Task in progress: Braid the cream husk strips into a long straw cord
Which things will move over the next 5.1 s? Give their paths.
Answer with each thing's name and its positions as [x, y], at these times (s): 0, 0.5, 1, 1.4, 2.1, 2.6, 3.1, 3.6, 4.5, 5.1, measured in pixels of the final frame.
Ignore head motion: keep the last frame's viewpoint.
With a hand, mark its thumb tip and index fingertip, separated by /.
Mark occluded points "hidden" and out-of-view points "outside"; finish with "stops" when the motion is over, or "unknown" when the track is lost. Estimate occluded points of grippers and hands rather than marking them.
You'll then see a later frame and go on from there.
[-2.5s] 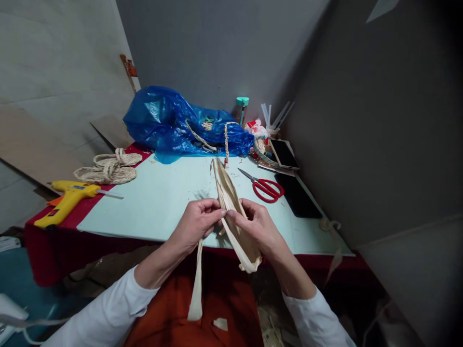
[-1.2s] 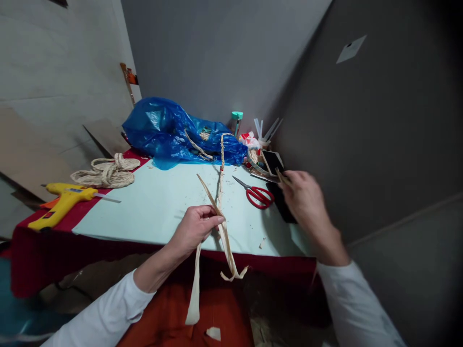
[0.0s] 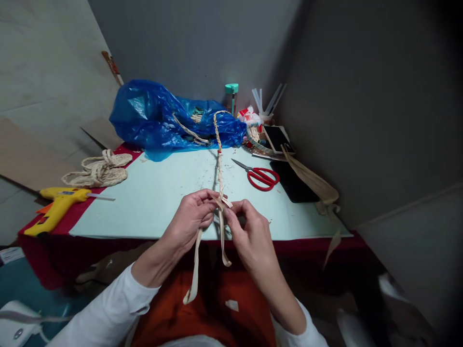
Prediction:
braided cream husk cord: [221, 185] [220, 184] [221, 184] [221, 182] [211, 181] [207, 185] [210, 186] [205, 190] [213, 192] [207, 193]
left hand: [226, 202]/[221, 200] [225, 200]/[221, 200] [227, 202]/[223, 202] [226, 206]/[224, 205] [211, 206]/[209, 197] [196, 213]/[201, 218] [209, 231]/[215, 226] [216, 218]/[214, 218] [215, 221]/[203, 229] [210, 223]/[204, 227]
right hand: [229, 210]/[229, 216] [230, 207]/[221, 203] [233, 207]/[229, 213] [225, 220]/[216, 216] [205, 204]/[208, 211] [206, 207]/[207, 224] [209, 210]/[203, 211] [204, 218]/[202, 218] [222, 222]/[219, 222] [212, 213]/[211, 225]

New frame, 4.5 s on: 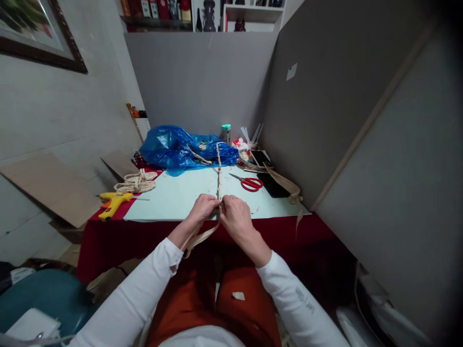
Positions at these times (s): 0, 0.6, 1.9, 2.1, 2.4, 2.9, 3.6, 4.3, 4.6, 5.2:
left hand: [221, 206]/[214, 209] [219, 202]/[215, 206] [221, 211]/[221, 219] [219, 194]/[219, 198] [225, 202]/[222, 204] [221, 206]/[222, 207] [219, 205]/[219, 202] [217, 204]/[218, 202] [219, 205]/[217, 199] [212, 205]/[213, 209]
right hand: [226, 204]/[223, 206] [219, 195]/[219, 205] [220, 198]/[217, 204] [219, 199]/[216, 203] [220, 204]/[216, 205] [228, 210]/[224, 211] [222, 207]/[218, 202] [248, 234]/[244, 227] [216, 200]/[217, 204] [215, 200]/[217, 209]

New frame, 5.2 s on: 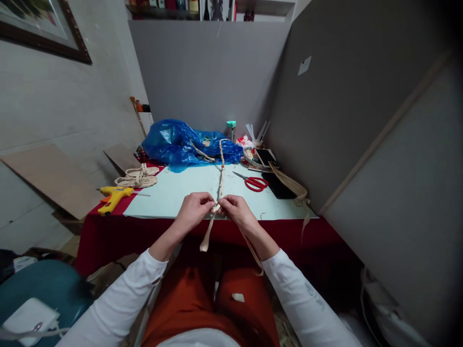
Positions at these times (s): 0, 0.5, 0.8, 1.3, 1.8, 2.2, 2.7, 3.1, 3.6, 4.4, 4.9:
left hand: [214, 204]/[216, 208] [219, 211]/[224, 212] [222, 214]/[224, 218] [228, 204]/[226, 204] [228, 207]/[228, 207] [228, 205]/[227, 205] [227, 205]/[226, 200] [227, 206]/[226, 205] [224, 208]/[225, 210] [222, 206]/[219, 204] [224, 207]/[221, 206]
right hand: [218, 199]/[220, 208] [217, 200]/[217, 208] [219, 201]/[217, 204] [224, 205]/[218, 206] [232, 203]/[229, 206] [233, 203]/[229, 206] [228, 204]/[224, 207] [230, 206]/[227, 213] [233, 210]/[230, 209] [224, 221]/[220, 217] [228, 205]/[226, 212]

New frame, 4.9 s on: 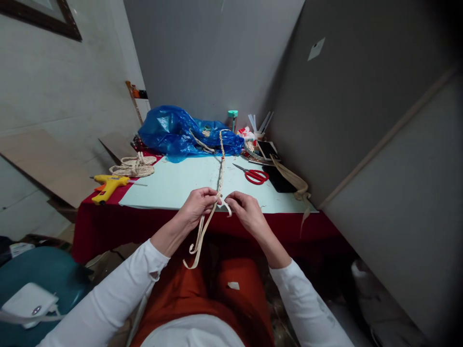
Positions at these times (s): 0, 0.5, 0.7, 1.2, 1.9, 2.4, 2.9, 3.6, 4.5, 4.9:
wide cream corn husk: [290, 175] [290, 175] [290, 175] [290, 175] [290, 175] [290, 175] [290, 175] [282, 169] [232, 196] [225, 200]
left hand: [223, 199]/[221, 197] [222, 198]/[221, 198] [216, 199]/[217, 198] [217, 207]/[223, 206] [229, 197]/[230, 198] [221, 203]/[220, 198] [227, 195]/[219, 196] [223, 198]/[218, 198] stops
right hand: [228, 197]/[225, 204] [220, 194]/[225, 205] [218, 197]/[221, 209] [219, 196]/[223, 206] [222, 196]/[221, 199] [223, 198]/[221, 195] [223, 197]/[221, 192] [285, 172]/[284, 172] [230, 193]/[230, 191] [223, 195]/[224, 197]

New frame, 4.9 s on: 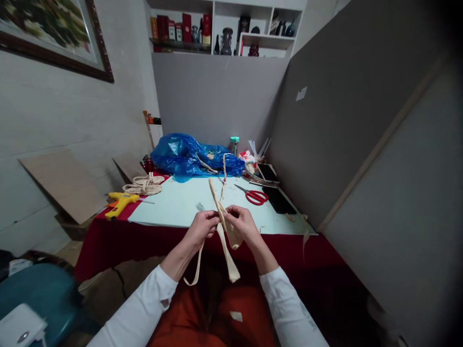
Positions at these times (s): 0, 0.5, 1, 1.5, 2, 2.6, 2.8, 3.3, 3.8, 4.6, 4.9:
braided cream husk cord: [223, 192] [222, 193] [223, 193] [224, 190] [226, 183] [225, 196] [224, 195] [225, 194] [226, 196] stops
wide cream corn husk: [226, 219] [224, 216] [226, 218] [227, 220] [229, 219] [288, 169] [271, 189] stops
left hand: [226, 220]/[225, 218] [227, 216]/[221, 221] [224, 220]/[225, 220] [224, 220]/[224, 224] [225, 220]/[225, 224] [226, 221]/[226, 223] [227, 222]/[228, 223] [228, 221]/[227, 223] [232, 217]/[231, 209] [233, 218]/[230, 217] [233, 216]/[230, 215]
right hand: [223, 215]/[225, 217] [225, 216]/[227, 217] [224, 216]/[226, 217] [225, 215]/[226, 218] [228, 217]/[230, 221] [291, 179]/[293, 170] [231, 202]/[229, 192] [223, 206]/[216, 209] [234, 214]/[232, 228] [243, 217]/[237, 214] [233, 220]/[233, 222]

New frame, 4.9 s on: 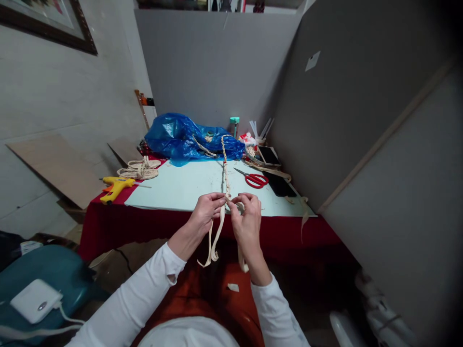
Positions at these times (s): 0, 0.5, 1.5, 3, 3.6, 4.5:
left hand: [232, 199]/[229, 198] [231, 200]/[228, 199] [235, 204]/[235, 204] [221, 205]/[224, 204] [217, 213]/[222, 216] [234, 209]/[232, 213]
right hand: [231, 203]/[231, 204] [231, 201]/[229, 206] [239, 206]/[234, 207] [220, 204]/[221, 217] [222, 203]/[220, 214] [230, 203]/[229, 214]

